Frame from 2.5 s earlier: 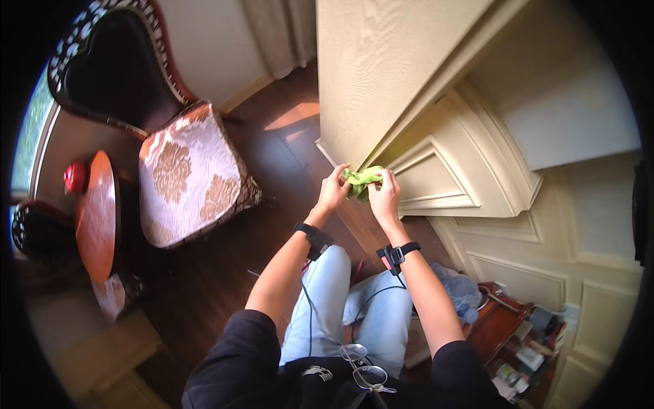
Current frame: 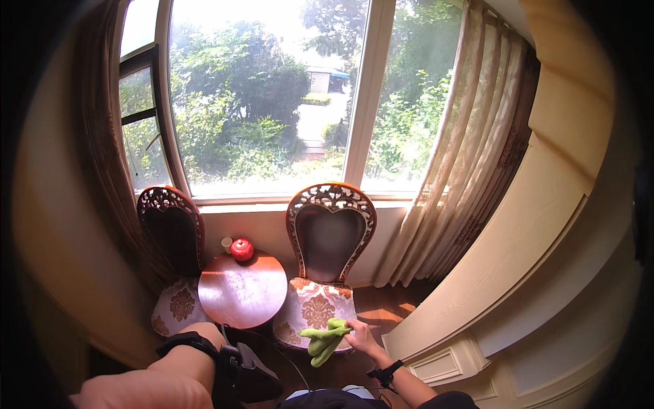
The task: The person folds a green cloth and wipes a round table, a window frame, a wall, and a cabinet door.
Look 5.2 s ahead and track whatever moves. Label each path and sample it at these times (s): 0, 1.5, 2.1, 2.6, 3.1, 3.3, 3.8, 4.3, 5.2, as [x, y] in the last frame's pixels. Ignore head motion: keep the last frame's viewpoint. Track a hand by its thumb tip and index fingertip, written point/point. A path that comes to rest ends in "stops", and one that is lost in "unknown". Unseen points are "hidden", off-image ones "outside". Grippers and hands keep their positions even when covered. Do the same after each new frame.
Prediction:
green cloth: [326, 339] [282, 297] [237, 307] [244, 301] [239, 300] [236, 293] [234, 287] [233, 286] [227, 302]
right hand: [348, 335]/[349, 328] [322, 283]/[321, 276] [277, 293]/[276, 291] [254, 299]/[257, 286] [248, 302]/[248, 291] [243, 299]/[245, 288] [240, 297]/[243, 286] [243, 292]/[244, 282] [235, 306]/[235, 296]

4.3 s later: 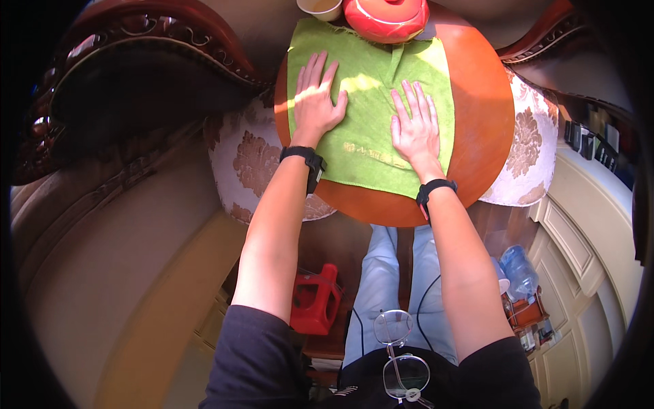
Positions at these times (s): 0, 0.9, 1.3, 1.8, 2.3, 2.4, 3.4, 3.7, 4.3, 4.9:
green cloth: [368, 110] [362, 153] [419, 162] [451, 120] [445, 76] [442, 70] [464, 99] [472, 137] [382, 125] [345, 171]
left hand: [343, 90]/[337, 62] [320, 151]/[305, 128] [398, 186]/[388, 170] [437, 126]/[435, 104] [433, 68]/[430, 46] [428, 59]/[425, 38] [453, 89]/[448, 64] [464, 139]/[467, 113] [369, 127]/[360, 102] [340, 199]/[333, 183]
right hand: [395, 118]/[393, 91] [387, 161]/[381, 137] [432, 180]/[426, 160] [460, 123]/[460, 98] [445, 67]/[446, 44] [442, 57]/[442, 34] [476, 82]/[487, 65] [487, 123]/[499, 107] [391, 110]/[396, 88] [351, 179]/[342, 159]

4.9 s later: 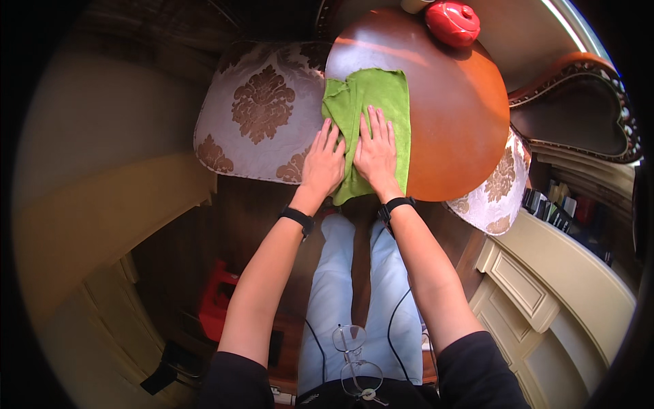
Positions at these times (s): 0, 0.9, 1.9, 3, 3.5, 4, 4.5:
green cloth: [363, 128] [447, 247] [563, 351] [594, 312] [612, 290] [637, 219] hidden
left hand: [344, 156]/[345, 136] [413, 292]/[406, 281] [581, 346]/[589, 341] [604, 297]/[605, 293] [622, 268]/[622, 264] unknown
right hand: [364, 139]/[366, 115] [458, 271]/[465, 262] [545, 364]/[550, 362] [585, 323]/[586, 322] [610, 297]/[611, 296] [635, 237]/[635, 237] unknown

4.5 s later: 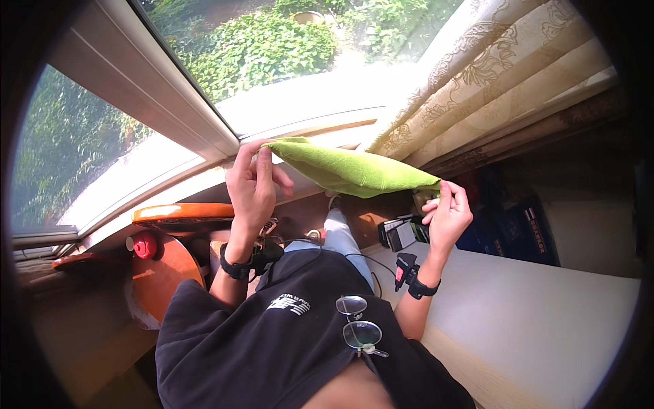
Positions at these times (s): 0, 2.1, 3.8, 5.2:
green cloth: [353, 172] outside [441, 25] [555, 15]

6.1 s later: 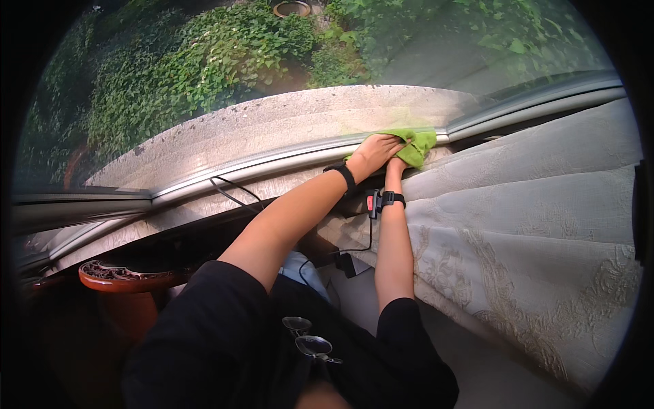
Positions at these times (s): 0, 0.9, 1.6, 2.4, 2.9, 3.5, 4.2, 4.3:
green cloth: [411, 143] [237, 204] [227, 303] [206, 229] [284, 201] [368, 186] [153, 333] [93, 348]
left hand: [393, 153]/[411, 138] [278, 257]/[261, 223] [195, 399]/outside [179, 244]/[154, 231] [261, 232]/[245, 207] [323, 210]/[324, 180] [120, 376]/[87, 366] unknown
right hand: [401, 140]/[405, 136] [258, 222]/[253, 219] [271, 249]/[264, 242] [241, 215]/[229, 206] [319, 195]/[319, 184] [404, 196]/[403, 186] [272, 289]/[284, 252] [160, 328]/[150, 293]

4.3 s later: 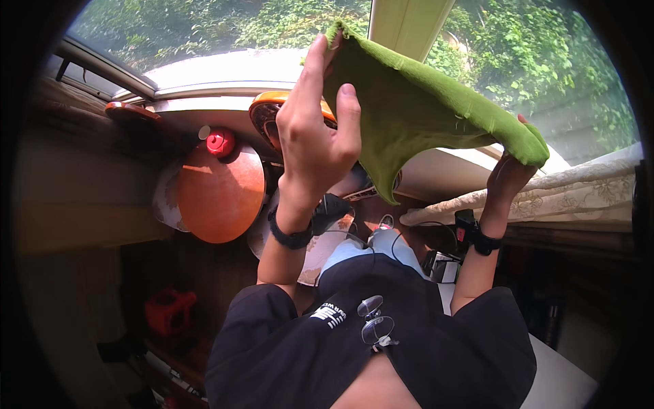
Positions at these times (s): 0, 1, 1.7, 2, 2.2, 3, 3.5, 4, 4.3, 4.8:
green cloth: [419, 107] [324, 121] [325, 121] [324, 120] [327, 121] [332, 124] [305, 115] [296, 89] [294, 125] [283, 137]
left hand: [346, 87]/[320, 38] [280, 93]/[283, 87] [287, 96]/[282, 90] [289, 97]/[283, 92] [281, 99]/[283, 97] [295, 95]/[295, 97] [251, 93]/[261, 86] [242, 62]/[250, 57] [279, 102]/[283, 97] [273, 112]/[278, 108]
right hand: [519, 133]/[520, 120] [336, 139]/[355, 126] [332, 143]/[351, 130] [334, 144]/[351, 128] [335, 144]/[353, 129] [374, 111]/[388, 112] [372, 100]/[372, 99] [343, 70]/[347, 63] [291, 114]/[306, 103] [263, 112]/[269, 109]

